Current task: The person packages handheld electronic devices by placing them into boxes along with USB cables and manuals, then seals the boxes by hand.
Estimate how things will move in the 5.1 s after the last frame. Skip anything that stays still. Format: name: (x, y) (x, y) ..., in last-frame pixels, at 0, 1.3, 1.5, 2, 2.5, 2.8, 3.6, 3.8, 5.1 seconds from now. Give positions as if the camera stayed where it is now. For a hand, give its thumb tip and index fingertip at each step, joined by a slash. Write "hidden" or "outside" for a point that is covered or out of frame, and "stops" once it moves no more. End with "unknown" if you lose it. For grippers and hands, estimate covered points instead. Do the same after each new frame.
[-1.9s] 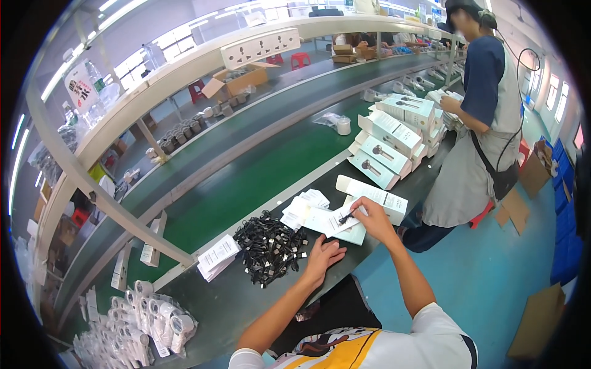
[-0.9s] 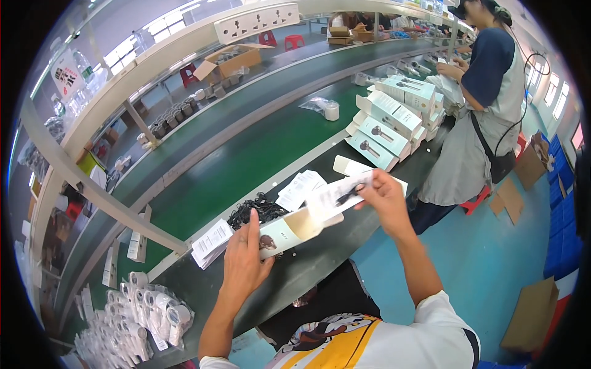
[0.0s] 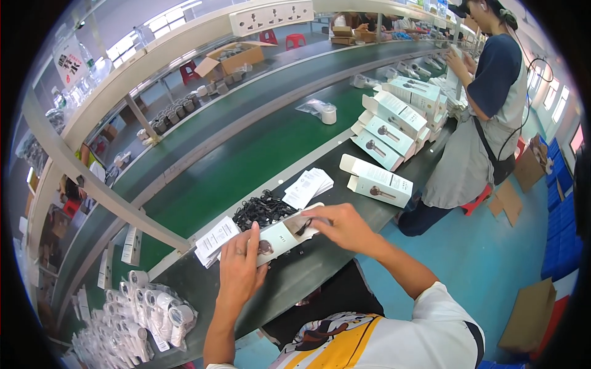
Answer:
mint product box: (280, 237) (245, 242) (242, 235) (182, 194) (173, 221) stops
mint product box: (380, 183) (380, 183) (380, 183) (380, 183) (380, 183) (380, 183) (380, 183) (380, 183) (361, 219)
white paper manual: hidden hidden hidden hidden (223, 233) (220, 231) (256, 231) (276, 231) (408, 188)
black USB cable: hidden hidden hidden hidden (304, 220) (307, 227) (266, 229) (280, 233) (416, 196)
left hand: (260, 266)/(253, 225) (257, 264)/(245, 228) (254, 257)/(240, 221) (191, 197)/(169, 184) (226, 245)/(213, 224) (220, 240)/(212, 225) (253, 244)/(252, 224) (270, 246)/(271, 227) (370, 217)/(366, 183)
right hand: (316, 220)/(308, 213) (279, 221)/(281, 219) (285, 214)/(285, 206) (310, 241)/(309, 233) (307, 221)/(308, 221) (309, 216)/(307, 217) (271, 218)/(270, 223) (285, 226)/(283, 228) (427, 196)/(425, 195)

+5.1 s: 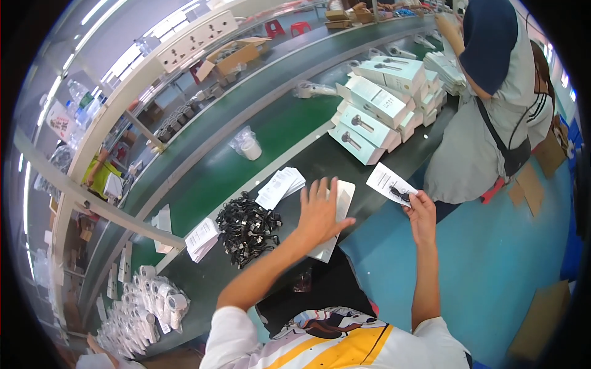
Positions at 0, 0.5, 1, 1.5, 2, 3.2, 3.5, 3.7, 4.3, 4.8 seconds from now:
mint product box: (331, 221) (317, 230) (284, 216) (189, 201) (171, 211) stops
white paper manual: (392, 184) (363, 208) hidden hidden hidden hidden hidden hidden hidden hidden
black USB cable: (400, 194) (370, 207) hidden hidden hidden hidden hidden hidden hidden hidden
black USB cable: hidden hidden hidden hidden hidden hidden (266, 239) (285, 224) (283, 232) (311, 217)
left hand: (345, 218)/(338, 182) (313, 242)/(327, 211) (270, 242)/(266, 206) (189, 199)/(176, 184) (237, 240)/(230, 230) (227, 233)/(228, 236) (271, 248)/(266, 245) (322, 282)/(323, 269) (282, 259)/(285, 252) (224, 277)/(222, 271)
right hand: (414, 194)/(411, 192) (380, 198)/(377, 198) (363, 211)/(359, 212) (353, 294)/(350, 302) (353, 286)/(350, 292) (272, 250)/(271, 237) (267, 239)/(267, 239) (285, 224)/(284, 228) (289, 234)/(291, 232) (314, 220)/(314, 219)

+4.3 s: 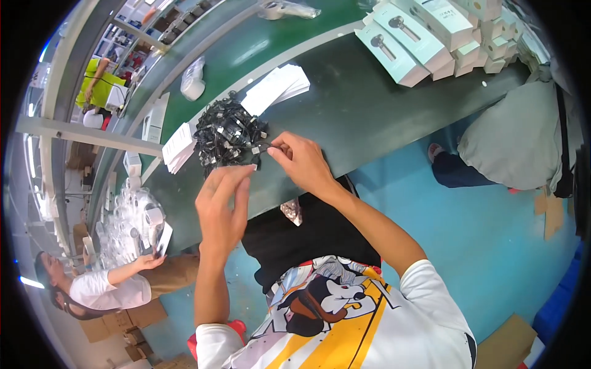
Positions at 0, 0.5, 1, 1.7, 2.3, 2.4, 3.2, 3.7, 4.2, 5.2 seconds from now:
black USB cable: (266, 146) (308, 131) (296, 123) (291, 140) (345, 148) (364, 150) (362, 153) (251, 151) (257, 162) hidden
white paper manual: (163, 240) (163, 240) (164, 224) (195, 167) (196, 172) (196, 172) (196, 172) (196, 172) (203, 163) (205, 152)
black USB cable: hidden (183, 191) (183, 191) (183, 191) (183, 191) (183, 191) (183, 191) (192, 194) (207, 169) (221, 161)
mint product box: (390, 53) (390, 53) (390, 53) (390, 53) (390, 53) (390, 60) (348, 90) stops
left hand: (244, 188)/(249, 178) (194, 196)/(192, 188) (195, 226)/(181, 217) (210, 192)/(196, 180) (363, 51)/(359, 33) (371, 45)/(365, 31) (270, 113)/(265, 93) (196, 196)/(192, 190) (212, 172)/(205, 173) (223, 157)/(227, 159)
right hand: (273, 150)/(278, 147) (310, 135)/(311, 135) (292, 125)/(294, 108) (290, 139)/(288, 123) (347, 148)/(349, 135) (363, 150)/(366, 137) (368, 139)/(370, 134) (248, 147)/(252, 143) (259, 156)/(265, 155) (230, 174)/(226, 156)

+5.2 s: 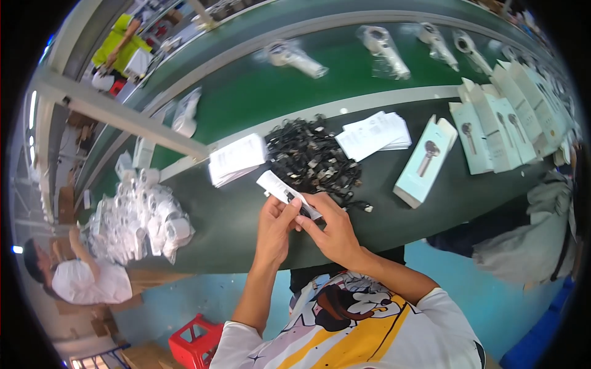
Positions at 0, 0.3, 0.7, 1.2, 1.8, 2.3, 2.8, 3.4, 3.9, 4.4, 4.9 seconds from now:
white paper manual: (287, 194) (414, 177) (398, 203) (337, 203) (312, 223) (354, 254) (405, 261) (512, 177) (512, 158) (511, 143) hidden
black USB cable: (297, 203) (419, 194) (407, 215) (352, 210) (324, 224) (367, 250) (415, 255) (512, 185) (513, 162) (512, 145) hidden
mint product box: (426, 161) (426, 161) (435, 144) (436, 154) stops
stack of mint product boxes: hidden hidden hidden hidden hidden hidden (504, 134) (502, 139) (492, 132) (490, 128) (496, 118)
left hand: (298, 197)/(297, 197) (379, 170)/(367, 154) (438, 182)/(421, 134) (270, 165)/(259, 131) (251, 166)/(243, 131) (307, 116)/(300, 93) (317, 51)/(317, 48) (514, 128)/(482, 116) (501, 129)/(471, 115) (501, 113)/(472, 108) (503, 103)/(477, 104)
right hand: (304, 218)/(302, 197) (418, 206)/(421, 197) (415, 220)/(422, 210) (368, 206)/(366, 198) (338, 220)/(337, 215) (374, 242)/(370, 232) (425, 246)/(422, 240) (515, 185)/(515, 178) (520, 158)/(518, 153) (513, 140)/(513, 136) (515, 133)/(510, 126)

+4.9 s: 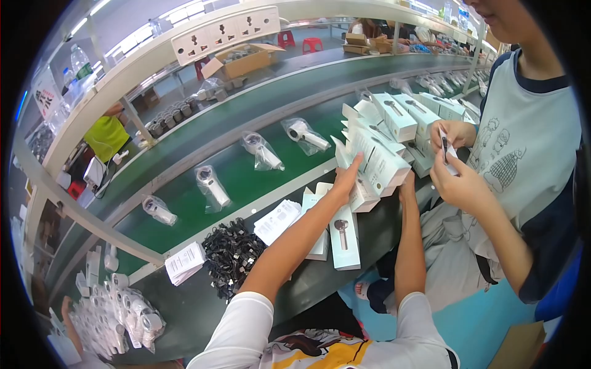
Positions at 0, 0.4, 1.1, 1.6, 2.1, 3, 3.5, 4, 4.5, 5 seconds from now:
white paper manual: hidden hidden hidden hidden (205, 209) (142, 301) (301, 294) (310, 288) (173, 293) (210, 337)
black USB cable: hidden hidden hidden hidden (215, 215) (264, 255) (304, 283) (312, 271) (176, 292) (211, 328)
stack of mint product boxes: (371, 168) (376, 161) (358, 154) (324, 148) (185, 239) (128, 308) (131, 322) stops
mint product box: hidden hidden hidden hidden (263, 214) (180, 243) (181, 239) (238, 257) (132, 289) (118, 303)
left hand: (362, 154)/(349, 165) (354, 151)/(356, 160) (343, 138)/(352, 146) (296, 130)/(307, 136) (164, 233)/(179, 230) (110, 296)/(113, 300) (180, 261)/(162, 236) (256, 295)/(252, 272) (157, 330)/(146, 311) (106, 309)/(106, 307)
right hand: (402, 167)/(396, 163) (407, 156)/(403, 152) (390, 157)/(377, 150) (352, 160)/(340, 156) (222, 209)/(213, 202) (144, 279)/(134, 271) (302, 261)/(295, 248) (314, 253)/(306, 242) (171, 280)/(163, 271) (202, 314)/(195, 312)

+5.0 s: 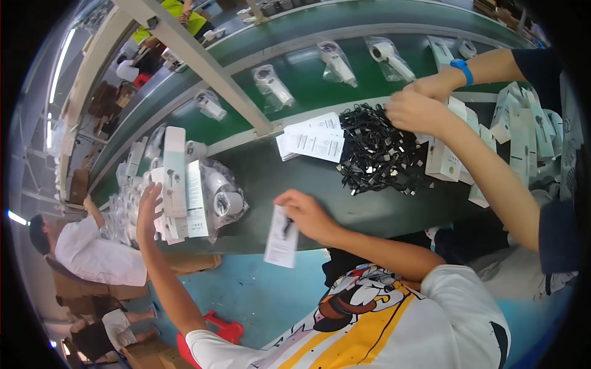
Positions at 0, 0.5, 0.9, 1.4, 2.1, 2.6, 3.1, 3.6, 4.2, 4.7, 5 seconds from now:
white paper manual: (283, 236) (336, 230) (334, 211) (353, 192) (333, 243) (332, 233) (349, 202) (340, 196) (333, 187) hidden hidden
black USB cable: (288, 225) (343, 221) (345, 205) (362, 180) (343, 231) (349, 216) (367, 193) (363, 184) (353, 181) hidden hidden
mint product box: (175, 180) (173, 179) (180, 176) (276, 205) (270, 215) (270, 215) (286, 215) (291, 210) (303, 205) (302, 154) (317, 57)
left hand: (156, 187)/(157, 185) (170, 182)/(155, 178) (183, 187)/(171, 180) (266, 229)/(254, 197) (342, 279)/(347, 282) (321, 271)/(323, 273) (280, 227)/(270, 201) (284, 228)/(272, 195) (286, 230)/(275, 193) (295, 188)/(268, 149) (323, 60)/(297, 49)
right hand: (284, 206)/(276, 202) (343, 205)/(339, 199) (349, 192)/(345, 186) (371, 178)/(367, 173) (354, 232)/(347, 224) (361, 220)/(355, 210) (373, 196)/(370, 184) (379, 183)/(376, 172) (366, 183)/(365, 175) (376, 169)/(373, 157) (366, 219)/(362, 219)

